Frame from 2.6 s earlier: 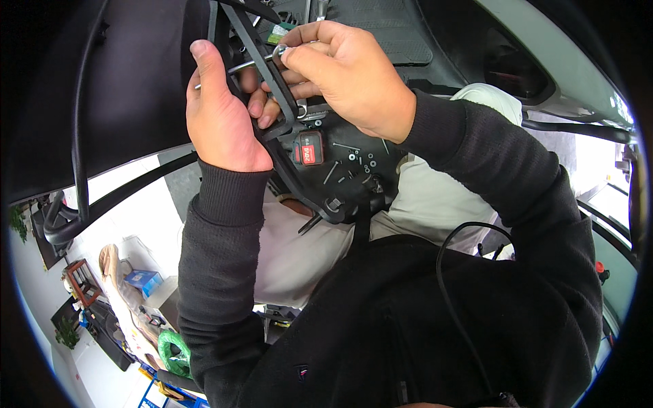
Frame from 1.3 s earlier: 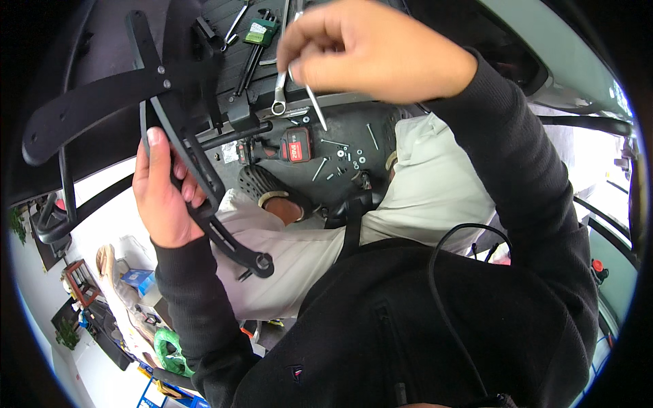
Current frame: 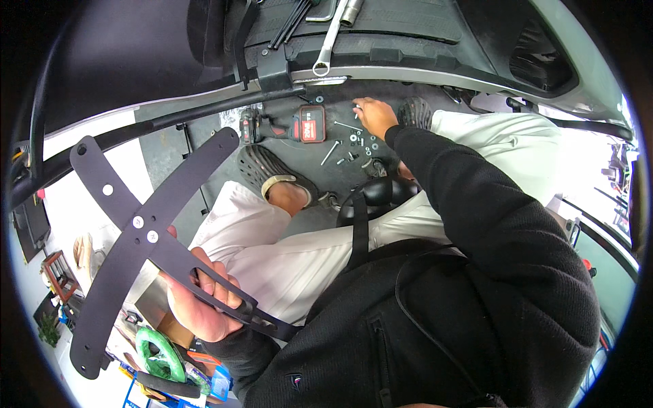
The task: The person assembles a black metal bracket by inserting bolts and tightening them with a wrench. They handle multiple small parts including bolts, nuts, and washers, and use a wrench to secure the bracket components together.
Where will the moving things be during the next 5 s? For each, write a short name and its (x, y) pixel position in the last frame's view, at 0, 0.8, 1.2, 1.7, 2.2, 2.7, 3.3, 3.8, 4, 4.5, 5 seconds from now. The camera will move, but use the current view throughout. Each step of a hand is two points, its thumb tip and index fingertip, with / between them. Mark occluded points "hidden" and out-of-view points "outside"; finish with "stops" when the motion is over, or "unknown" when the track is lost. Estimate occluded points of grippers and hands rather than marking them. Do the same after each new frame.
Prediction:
black cross-shaped metal bracket: (179, 263) (206, 249) (216, 237) (213, 235) (215, 236) (216, 235) (217, 233) (218, 230) (218, 228) (225, 220) (230, 212)
left hand: (159, 274)/(165, 225) (181, 260)/(200, 228) (189, 253)/(215, 257) (189, 251)/(215, 256) (191, 252)/(220, 254) (191, 250)/(222, 255) (192, 249)/(223, 257) (193, 245)/(226, 255) (194, 242)/(226, 254) (202, 234)/(226, 241) (209, 228)/(230, 229)
right hand: (355, 109)/(356, 103) (356, 115)/(356, 110) (359, 117)/(357, 111) (356, 120)/(361, 120) (369, 130)/(373, 130) (365, 137)/(371, 135) (358, 148)/(354, 140) (355, 143)/(355, 139) (352, 142)/(352, 138) (346, 145)/(343, 141) (344, 138)/(343, 136)

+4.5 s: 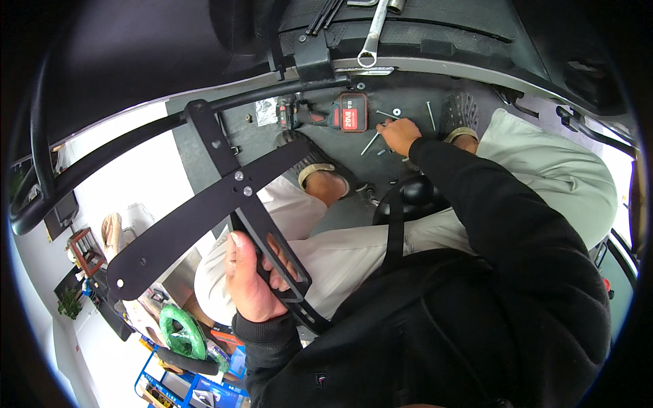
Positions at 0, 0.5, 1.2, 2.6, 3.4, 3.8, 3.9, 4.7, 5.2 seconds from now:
black cross-shaped metal bracket: (258, 221) (264, 213) (267, 206) (304, 177) outside outside outside outside outside
long silver bolt: hidden hidden hidden hidden (549, 16) (528, 10) (525, 10) outside outside
left hand: (234, 236)/(259, 243) (241, 230)/(264, 231) (243, 218)/(264, 222) (263, 186)/(301, 184) outside outside outside outside outside
right hand: (388, 134)/(384, 130) (386, 128)/(384, 124) (384, 128)/(382, 125) (468, 161)/(465, 147) (547, 13)/(531, 7) (526, 8)/(521, 14) (524, 9)/(520, 16) outside outside

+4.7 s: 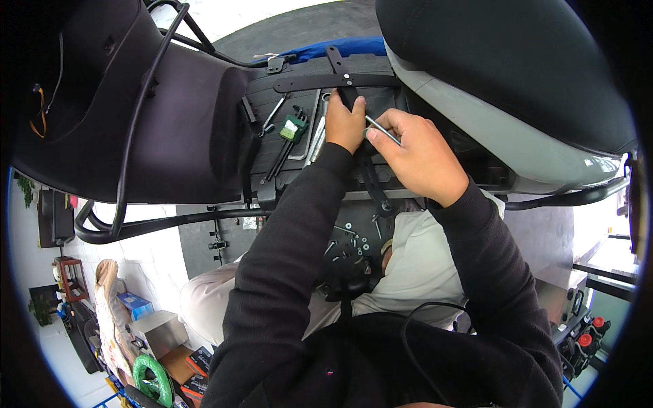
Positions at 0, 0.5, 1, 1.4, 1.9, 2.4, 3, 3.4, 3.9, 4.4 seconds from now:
black cross-shaped metal bracket: (351, 102) (348, 101) (348, 105) (345, 113) (345, 113) (345, 113) (345, 113) (345, 113) (345, 113) (350, 118)
long silver bolt: (385, 132) (379, 130) (380, 127) (381, 127) (359, 145) (370, 132) (375, 136) (382, 144) (334, 121) hidden
silver washer: hidden hidden hidden hidden (346, 139) (368, 127) (377, 135) hidden hidden hidden
left hand: (362, 99)/(337, 88) (360, 102)/(339, 92) (352, 109)/(341, 97) (357, 133)/(362, 126) (338, 134)/(342, 128) (361, 146)/(361, 134) (389, 167)/(374, 131) (398, 177)/(377, 130) (335, 115)/(337, 115) (343, 92)/(342, 101)
right hand: (374, 134)/(382, 136) (370, 134)/(375, 134) (370, 129)/(376, 133) (369, 132)/(376, 145) (365, 148)/(371, 160) (375, 141)/(370, 122) (384, 140)/(374, 129) (382, 136)/(375, 128) (376, 117)/(376, 117) (359, 138)/(377, 128)

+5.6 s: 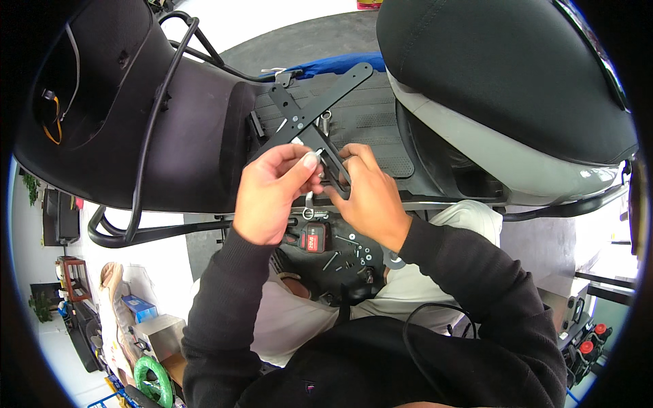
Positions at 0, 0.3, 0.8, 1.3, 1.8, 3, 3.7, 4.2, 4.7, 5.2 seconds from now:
black cross-shaped metal bracket: (322, 149) (313, 152) (305, 164) (307, 167) (307, 169) (271, 180) (250, 176) (263, 180) (267, 175) (273, 174)
long silver bolt: (314, 158) (315, 172) (311, 177) (314, 180) (306, 180) (286, 176) (295, 175) (293, 175) (301, 176) (305, 181)
silver washer: hidden (308, 177) (309, 177) (313, 181) (306, 181) (273, 190) (263, 203) (261, 203) (270, 203) (278, 201)
left hand: (311, 160)/(316, 157) (308, 179)/(311, 174) (307, 182)/(301, 178) (309, 189)/(304, 178) (303, 187)/(297, 177) (264, 194)/(278, 172) (243, 209)/(258, 180) (248, 205)/(266, 184) (255, 204)/(278, 187) (265, 206)/(288, 188)
right hand: (334, 190)/(346, 168) (334, 200)/(346, 180) (330, 209)/(339, 191) (332, 213)/(339, 194) (330, 216)/(337, 198) (313, 230)/(326, 187) (306, 246)/(314, 224) (305, 239)/(310, 227) (313, 232)/(315, 229) (326, 214)/(310, 229)

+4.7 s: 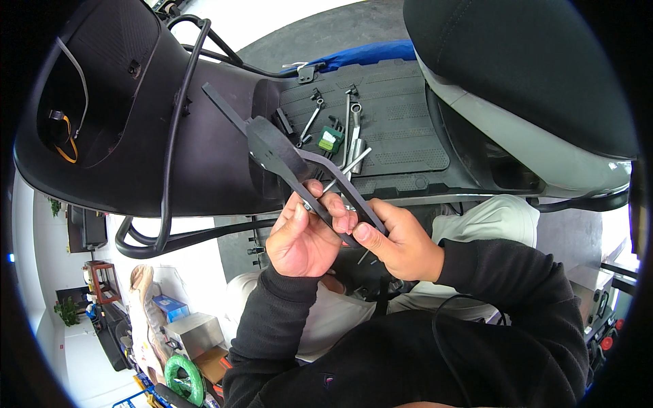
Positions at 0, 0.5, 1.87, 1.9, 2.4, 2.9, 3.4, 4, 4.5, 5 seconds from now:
black cross-shaped metal bracket: (303, 175) (309, 174) (333, 138) (335, 138) (373, 120) (401, 109) (372, 113) (387, 112) (382, 113) (381, 113)
long silver bolt: (340, 175) (344, 181) (370, 149) (372, 149) (380, 141) (398, 133) (384, 134) (379, 128) (371, 131) (372, 131)
silver washer: (308, 205) (317, 203) hidden hidden (355, 142) hidden hidden hidden hidden hidden
left hand: (293, 208)/(316, 188) (303, 208)/(326, 189) (338, 162)/(335, 152) (339, 160)/(338, 150) (353, 142)/(359, 134) (387, 135)/(386, 126) (371, 137)/(372, 133) (362, 126)/(364, 124) (355, 128)/(357, 127) (357, 130)/(359, 127)
right hand: (353, 232)/(354, 227) (366, 213)/(349, 228) (370, 169)/(376, 183) (372, 166)/(378, 182) (399, 144)/(400, 161) (415, 126)/(418, 143) (398, 126)/(409, 138) (405, 132)/(392, 149) (393, 134)/(384, 161) (393, 137)/(400, 148)

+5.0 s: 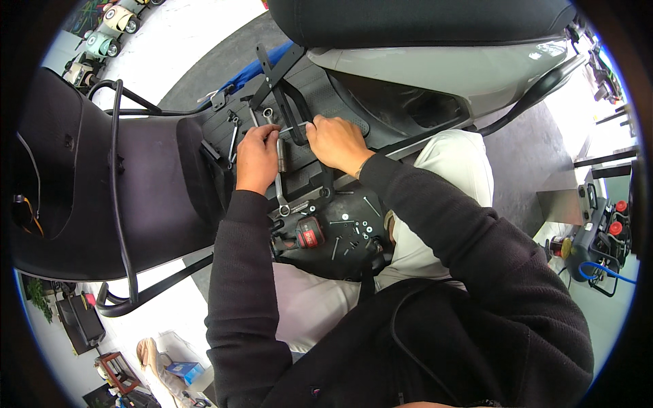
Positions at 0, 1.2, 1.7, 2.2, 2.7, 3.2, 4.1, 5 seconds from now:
left hand: (274, 132)/(275, 130) (284, 136)/(281, 133) (284, 145)/(283, 140) (284, 141)/(282, 135) (281, 140)/(276, 137) (279, 142)/(274, 136) (279, 139)/(275, 133) (280, 150)/(275, 142)
right hand: (310, 126)/(321, 134) (368, 228)/(369, 225) (355, 226)/(357, 227) (362, 251)/(363, 248) (327, 141)/(325, 134) (327, 123)/(325, 116) (351, 262)/(362, 259) (345, 212)/(347, 214)

